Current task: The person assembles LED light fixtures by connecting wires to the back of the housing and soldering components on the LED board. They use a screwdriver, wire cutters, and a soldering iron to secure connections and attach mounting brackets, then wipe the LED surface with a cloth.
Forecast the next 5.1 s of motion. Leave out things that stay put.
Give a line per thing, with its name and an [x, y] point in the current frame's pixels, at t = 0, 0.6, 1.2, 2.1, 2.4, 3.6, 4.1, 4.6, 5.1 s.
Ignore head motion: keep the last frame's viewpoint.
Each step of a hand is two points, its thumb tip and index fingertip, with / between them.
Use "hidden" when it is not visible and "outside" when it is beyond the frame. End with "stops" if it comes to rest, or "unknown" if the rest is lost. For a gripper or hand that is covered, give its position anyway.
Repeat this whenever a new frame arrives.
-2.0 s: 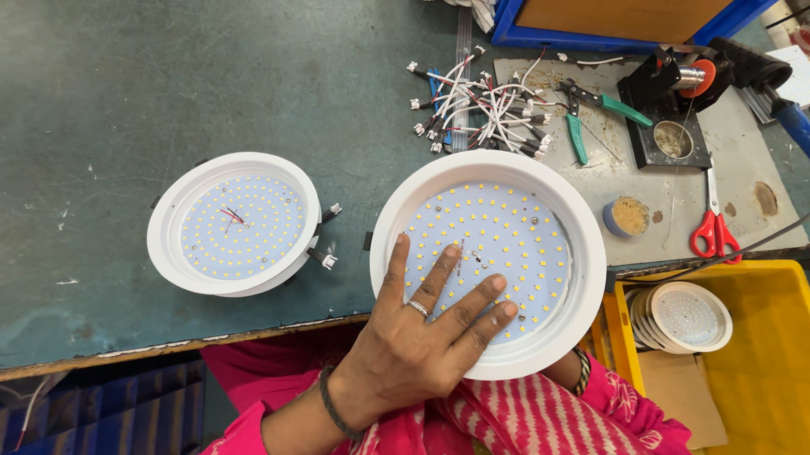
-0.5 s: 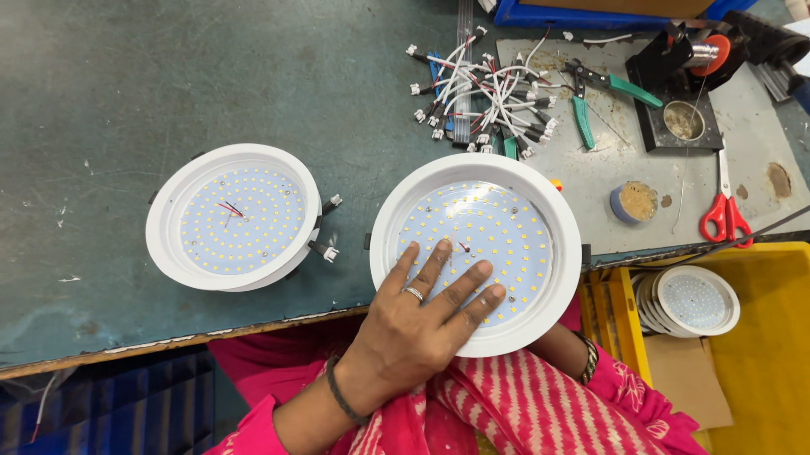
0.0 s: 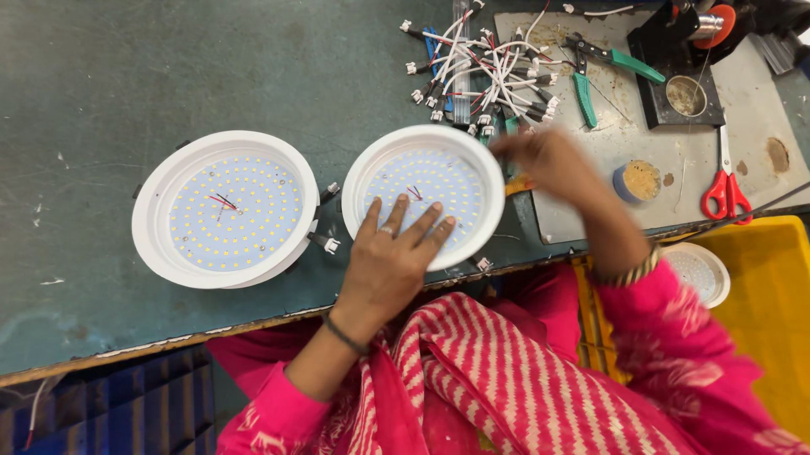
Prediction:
white round LED fixture: [424, 197] [395, 194] [395, 202] [398, 202] [403, 198] [411, 195] [416, 190] [433, 194] [433, 194]
striped white cloth: hidden [379, 28] [371, 95] [386, 95] [392, 89] [401, 79] [344, 20] [350, 7] [350, 7]
left hand: [426, 244]/[451, 219] [429, 244]/[437, 220] [428, 240]/[427, 220] [428, 237]/[424, 223] [426, 242]/[422, 237] [429, 243]/[423, 242] [430, 240]/[431, 223] [461, 254]/[457, 215] [401, 158]/[400, 141]
right hand: [508, 162]/[491, 151] [438, 29]/[426, 29] [449, 204]/[409, 183] [432, 208]/[404, 191] [423, 196]/[421, 183] [417, 185]/[432, 174] [408, 57]/outside [621, 131]/[541, 91] [472, 242]/[492, 158]

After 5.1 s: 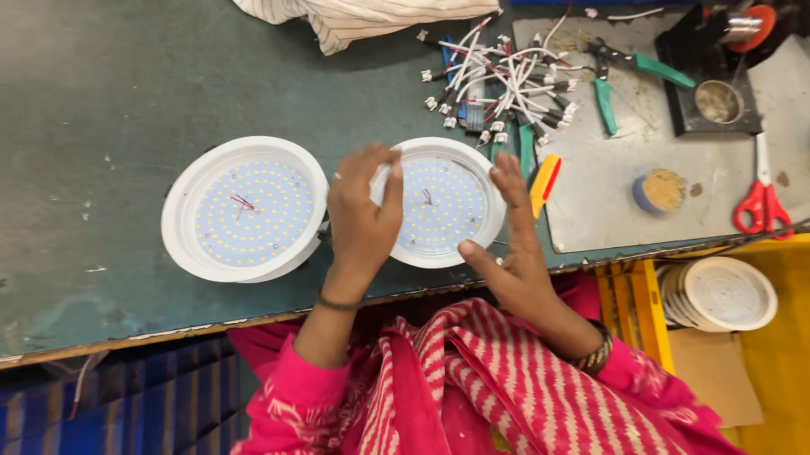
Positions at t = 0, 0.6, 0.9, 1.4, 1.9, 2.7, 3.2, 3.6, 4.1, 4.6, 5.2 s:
white round LED fixture: [433, 202] [437, 210] [441, 211] [447, 211] [450, 208] [462, 212] [440, 209] [427, 209] [419, 211] [419, 212] [431, 210]
small blue flux tin: [659, 191] [659, 191] [659, 191] [659, 191] [659, 191] [659, 191] [568, 198] [468, 200] [463, 204] [482, 196] [640, 174]
left hand: [404, 165]/[404, 149] [427, 229]/[420, 226] [421, 224]/[413, 221] [441, 223]/[430, 227] [432, 230]/[434, 220] [449, 219]/[439, 215] [427, 228]/[426, 221] [432, 224]/[427, 217] [429, 224]/[423, 218] [429, 220]/[424, 214] [428, 224]/[422, 224]
right hand: [469, 246]/[489, 164] [496, 240]/[465, 207] [495, 240]/[464, 212] [497, 242]/[465, 213] [494, 240]/[463, 209] [645, 221]/[736, 176] [552, 227]/[636, 152] [465, 223]/[480, 151] [461, 228]/[470, 153] [475, 216]/[499, 148] [613, 199]/[703, 151]

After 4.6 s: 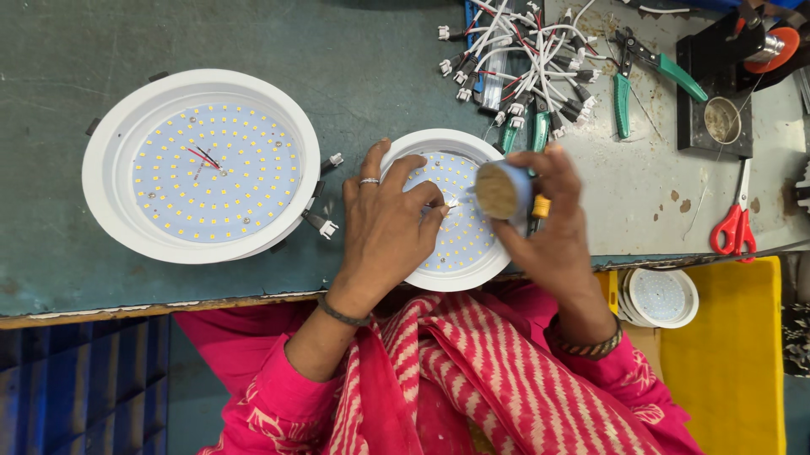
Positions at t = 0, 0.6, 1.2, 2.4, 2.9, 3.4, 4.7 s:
white round LED fixture: [444, 210] [454, 210] [457, 217] [456, 225] stops
small blue flux tin: [502, 191] [657, 192] [629, 191] stops
blue-handled soldering iron: outside outside outside [614, 277] [596, 274] [598, 272] [609, 273]
left hand: [442, 212]/[437, 203] [440, 216]/[432, 214] [450, 220]/[443, 214] [443, 229]/[439, 225] stops
right hand: [493, 215]/[557, 151] [628, 215]/[743, 188] outside/[805, 171] [624, 274]/[613, 264] [597, 272]/[587, 262] [605, 269]/[591, 257] [617, 271]/[603, 258]

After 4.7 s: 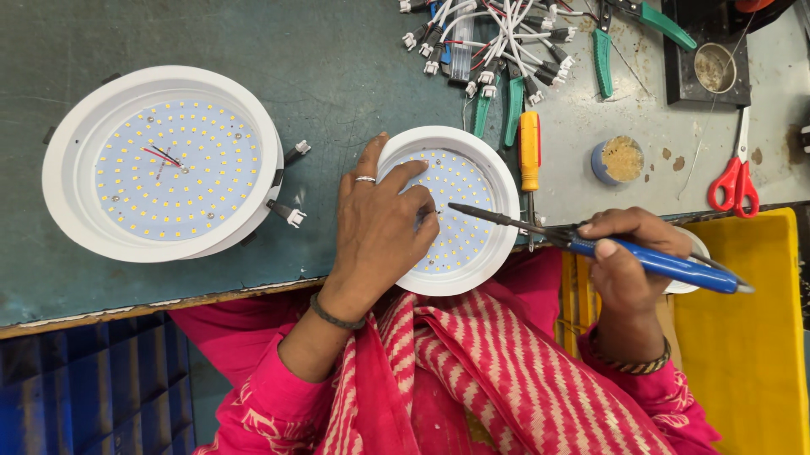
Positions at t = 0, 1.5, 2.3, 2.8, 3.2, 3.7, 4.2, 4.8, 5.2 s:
white round LED fixture: [438, 210] [425, 166] [416, 175] [425, 189] [427, 190] [443, 223] [447, 223] [441, 219] [435, 226]
blue-handled soldering iron: [597, 248] outside [737, 100] [722, 95] [726, 95] [711, 187] [656, 224] [696, 211] [758, 203]
left hand: [427, 215]/[422, 213] [363, 176]/[339, 123] [356, 187]/[351, 136] [359, 187]/[361, 138] [364, 186]/[369, 136] [402, 166]/[428, 131] [447, 229]/[441, 223] [443, 234]/[451, 224] [440, 235]/[432, 230]
right hand: [607, 245]/[593, 233] outside [723, 86]/[715, 100] [717, 84]/[712, 94] [721, 86]/[717, 93] [744, 195]/[727, 194] [684, 230]/[665, 220] [716, 233]/[700, 215] [712, 236]/[728, 207]

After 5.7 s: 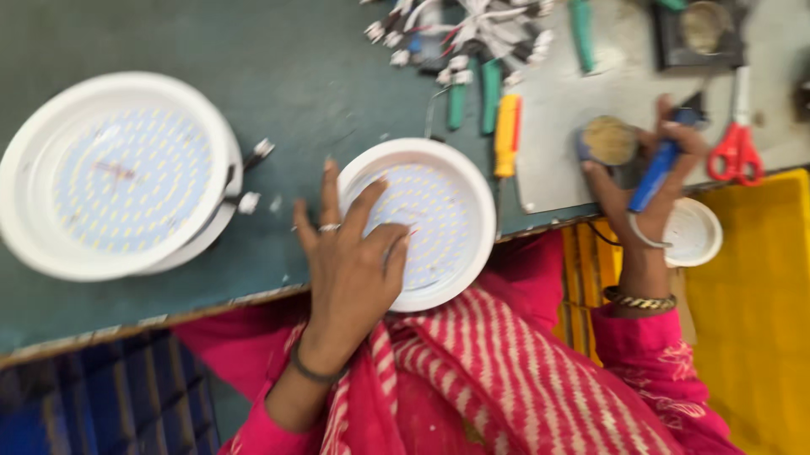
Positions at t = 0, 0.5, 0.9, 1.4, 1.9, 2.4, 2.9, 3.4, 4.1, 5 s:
small blue flux tin: [606, 142] [584, 155] [545, 189] [435, 220] [436, 219] [573, 171] [607, 156] [598, 158] stops
blue-handled soldering iron: [673, 142] [651, 130] [636, 155] [482, 187] [481, 186] [657, 170] [673, 170] [660, 205] [541, 259] [549, 259]
left hand: [402, 245]/[398, 241] [404, 235]/[398, 232] [404, 237]/[396, 235] [402, 239]/[393, 234] [404, 238]/[395, 233] [402, 237]/[391, 234] [401, 238]/[390, 238] [400, 238]/[387, 238] stops
right hand: [584, 165]/[658, 134] [567, 179]/[634, 141] [522, 226]/[620, 177] [436, 249]/[462, 222] [435, 246]/[460, 219] [542, 193]/[631, 179] [575, 182]/[659, 162] [645, 244]/[673, 208] [545, 263]/[533, 245] [552, 263]/[543, 243]

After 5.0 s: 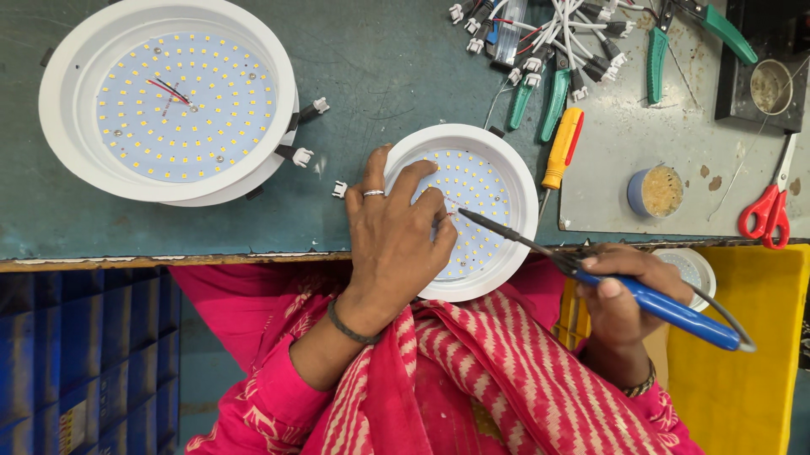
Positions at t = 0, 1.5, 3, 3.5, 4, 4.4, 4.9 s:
white round LED fixture: [454, 212] [456, 209] outside outside hidden hidden hidden
white round LED fixture: [167, 99] [167, 99] [175, 98] [488, 244] [567, 267] stops
striped white cloth: hidden hidden outside outside outside [632, 116] [549, 103]
blue-handled soldering iron: [599, 278] [623, 263] [670, 145] [688, 245] [719, 293] [711, 270] [643, 254]
left hand: [443, 222]/[434, 215] [443, 218]/[437, 204] [19, 63]/outside [403, 136]/[394, 88] outside [515, 220]/[526, 175] [469, 199]/[470, 183]
right hand: [605, 282]/[594, 261] [643, 269]/[638, 258] [628, 202]/[625, 179] [676, 291]/[687, 255] [715, 341]/[733, 300] [710, 324]/[727, 280] [644, 311]/[661, 259]

